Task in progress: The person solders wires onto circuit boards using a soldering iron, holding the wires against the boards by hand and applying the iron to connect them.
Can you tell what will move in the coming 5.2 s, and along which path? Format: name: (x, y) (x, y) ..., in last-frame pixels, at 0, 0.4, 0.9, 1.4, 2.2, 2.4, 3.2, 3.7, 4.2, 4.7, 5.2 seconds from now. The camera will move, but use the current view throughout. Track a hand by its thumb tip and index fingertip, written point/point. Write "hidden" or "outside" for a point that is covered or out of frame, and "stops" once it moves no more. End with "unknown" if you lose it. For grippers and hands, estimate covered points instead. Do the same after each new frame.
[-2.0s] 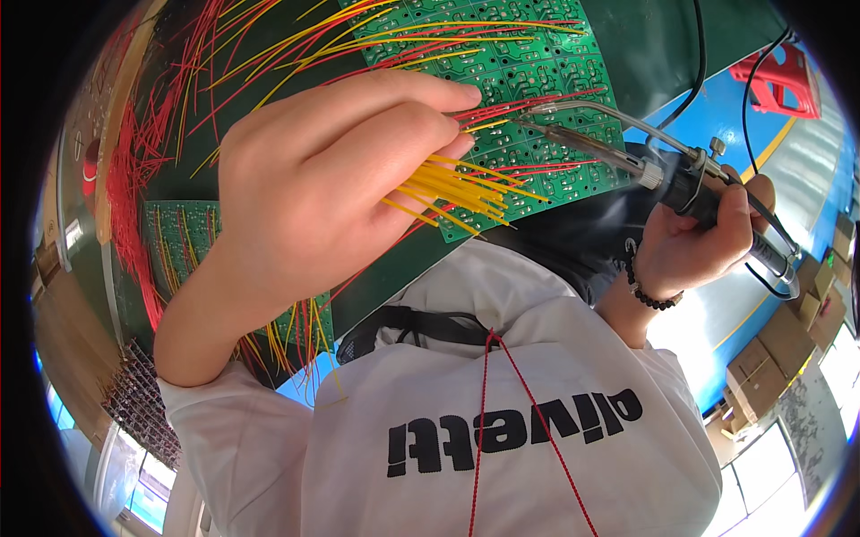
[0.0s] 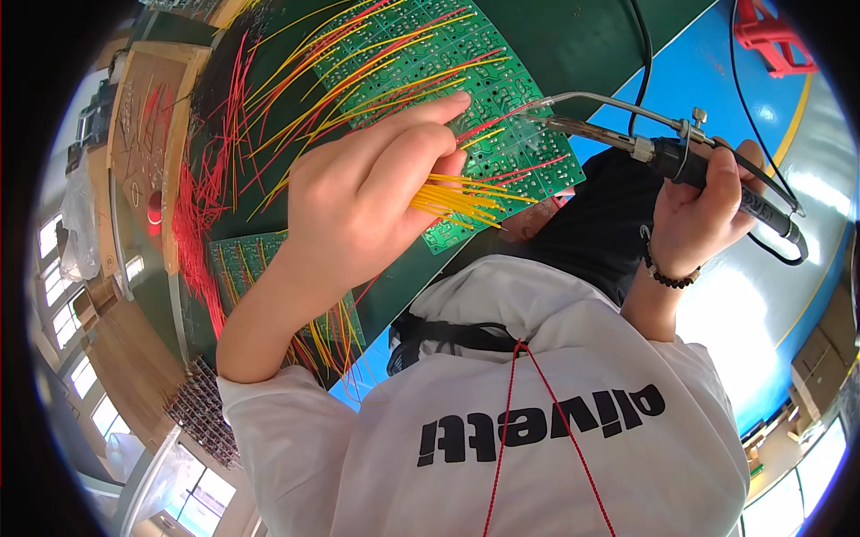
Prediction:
soldering iron with solder feed tube: (676, 160) (663, 159) (663, 156) (673, 159) (675, 161) (681, 159) (696, 156) (684, 157) (690, 148) (682, 144) (679, 144)
bundle of yellow wires: (450, 197) (449, 197) (451, 192) (451, 193) (449, 197) (447, 191) (265, 130) (322, 190) (360, 192) (463, 158) (475, 154)
left hand: (447, 148)/(436, 146) (439, 152)/(431, 146) (439, 153)/(432, 143) (441, 154)/(434, 143) (434, 164)/(430, 152) (438, 154)/(430, 148) (292, 120)/(307, 107) (386, 153)/(374, 142) (421, 157)/(421, 144) (467, 137)/(470, 125) (480, 128)/(480, 118)
right hand: (711, 144)/(713, 166) (704, 141)/(704, 160) (706, 137)/(702, 155) (713, 143)/(707, 157) (705, 143)/(705, 154) (706, 146)/(710, 146) (710, 132)/(721, 163) (707, 134)/(716, 166) (721, 132)/(724, 159) (715, 129)/(708, 149) (719, 129)/(696, 141)

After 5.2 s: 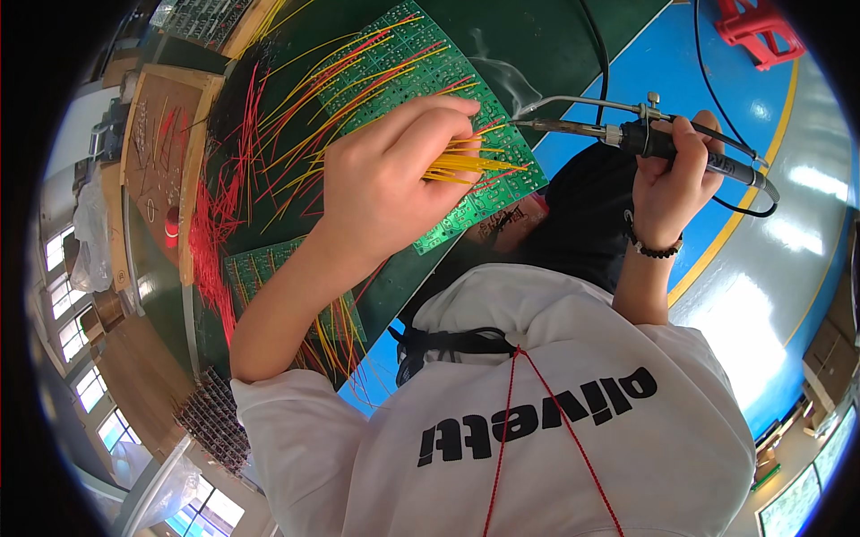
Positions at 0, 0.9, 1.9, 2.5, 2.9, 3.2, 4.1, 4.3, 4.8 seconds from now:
soldering iron with solder feed tube: (646, 140) (643, 138) (655, 139) (666, 146) (648, 181) (648, 196) (598, 196) (601, 198) (609, 195)
bundle of yellow wires: (457, 165) (458, 165) (461, 164) (184, 131) (342, 329) (411, 276) (415, 275) stops
left hand: (460, 142)/(458, 133) (460, 144)/(458, 135) (466, 156)/(458, 138) (224, 118)/(243, 100) (371, 268)/(361, 256) (405, 244)/(398, 232) (402, 239)/(394, 233) stops
right hand: (683, 119)/(663, 134) (677, 116)/(677, 139) (698, 122)/(688, 142) (703, 131)/(700, 151) (687, 160)/(680, 165) (662, 181)/(676, 167) (622, 175)/(631, 177) (620, 169)/(629, 180) (629, 164)/(630, 165)

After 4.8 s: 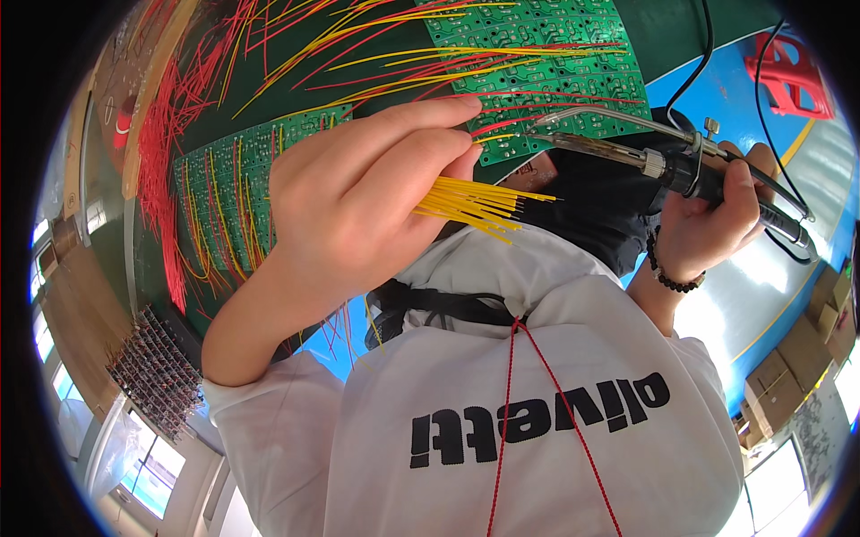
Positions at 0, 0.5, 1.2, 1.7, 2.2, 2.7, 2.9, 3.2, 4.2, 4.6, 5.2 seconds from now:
soldering iron with solder feed tube: (687, 175) (689, 175) (683, 171) (694, 173) (695, 171) (709, 174) (709, 175) (704, 183) (695, 178) (698, 179) (714, 180)
bundle of yellow wires: (460, 201) (472, 217) (476, 218) (475, 219) (452, 177) (61, 307) (271, 219) (484, 195) stops
left hand: (447, 151)/(448, 137) (446, 153)/(447, 142) (451, 154)/(453, 143) (449, 154)/(451, 143) (437, 150)/(442, 132) (57, 303)/(76, 179) (396, 153)/(380, 113) (478, 149)/(501, 127) (468, 146)/(472, 134) stops
right hand: (712, 152)/(721, 154) (705, 160)/(722, 156) (707, 155)/(712, 153) (719, 157)/(719, 158) (729, 153)/(726, 155) (755, 166)/(747, 187) (749, 174)/(745, 182) (738, 174)/(735, 179) (722, 165)/(719, 170) (731, 165)/(732, 172) (724, 169)/(749, 159)

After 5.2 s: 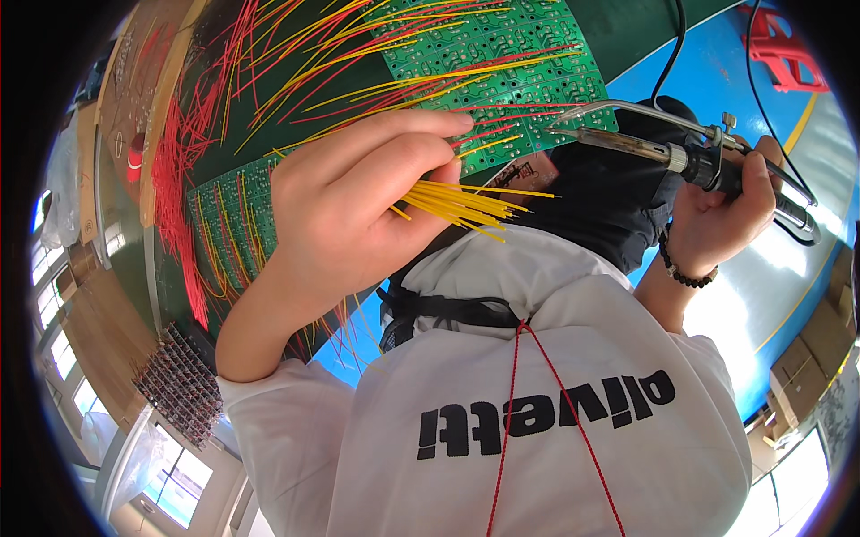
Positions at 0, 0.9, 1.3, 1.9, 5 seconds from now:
bundle of yellow wires: (450, 203) (135, 191) (426, 176) (459, 205) (465, 196)
left hand: (441, 156)/(439, 145) (225, 123)/(242, 78) (478, 137)/(484, 112) (484, 136)/(478, 128) (471, 138)/(477, 124)
right hand: (715, 153)/(738, 140) (700, 147)/(735, 146) (746, 162)/(739, 171) (722, 151)/(728, 160) (749, 156)/(754, 185)

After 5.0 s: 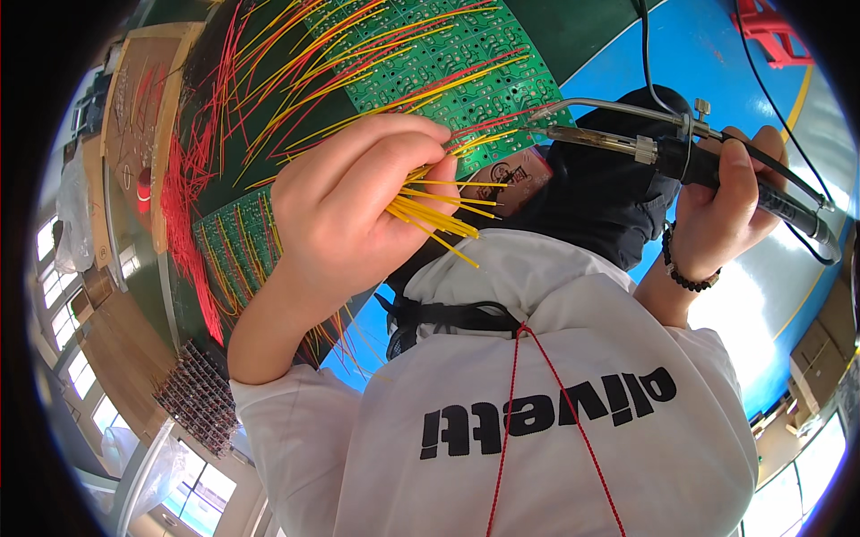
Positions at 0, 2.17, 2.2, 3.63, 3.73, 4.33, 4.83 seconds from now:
soldering iron with solder feed tube: (681, 160) (698, 152) (697, 152) (697, 156) (705, 159) (701, 155) (717, 162)
bundle of yellow wires: (430, 211) (475, 183) (475, 183) (490, 187) stops
left hand: (433, 155)/(432, 143) (482, 128)/(479, 121) (482, 127)/(479, 121) unknown
right hand: (726, 135)/(737, 166) (743, 137)/(736, 157) (742, 135)/(736, 159) (745, 139)/(741, 160) (750, 144)/(747, 165) (748, 140)/(745, 158) (762, 145)/(759, 176)

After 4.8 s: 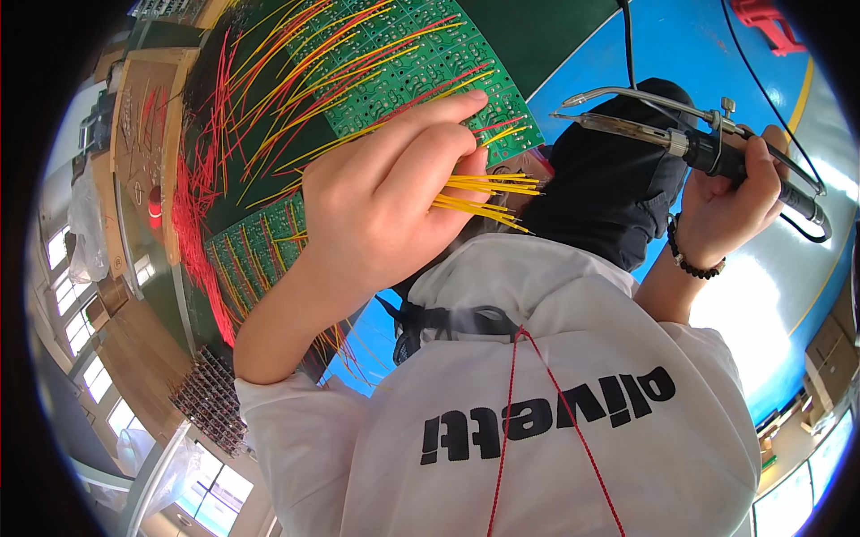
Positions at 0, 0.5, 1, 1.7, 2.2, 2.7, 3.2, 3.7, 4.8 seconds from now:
soldering iron with solder feed tube: (707, 153) (697, 147) (715, 146) outside hidden outside outside outside outside
bundle of yellow wires: (477, 196) (468, 180) (214, 96) (457, 72) outside hidden hidden hidden hidden
green circuit board with red and yellow wires: (411, 74) (411, 74) (411, 74) (378, 8) (393, 3) stops
left hand: (458, 140)/(454, 145) (459, 150)/(453, 139) (214, 82)/(233, 64) (468, 125)/(428, 62) unknown
right hand: (754, 131)/(754, 165) (747, 128)/(742, 151) (748, 126)/(754, 156) unknown

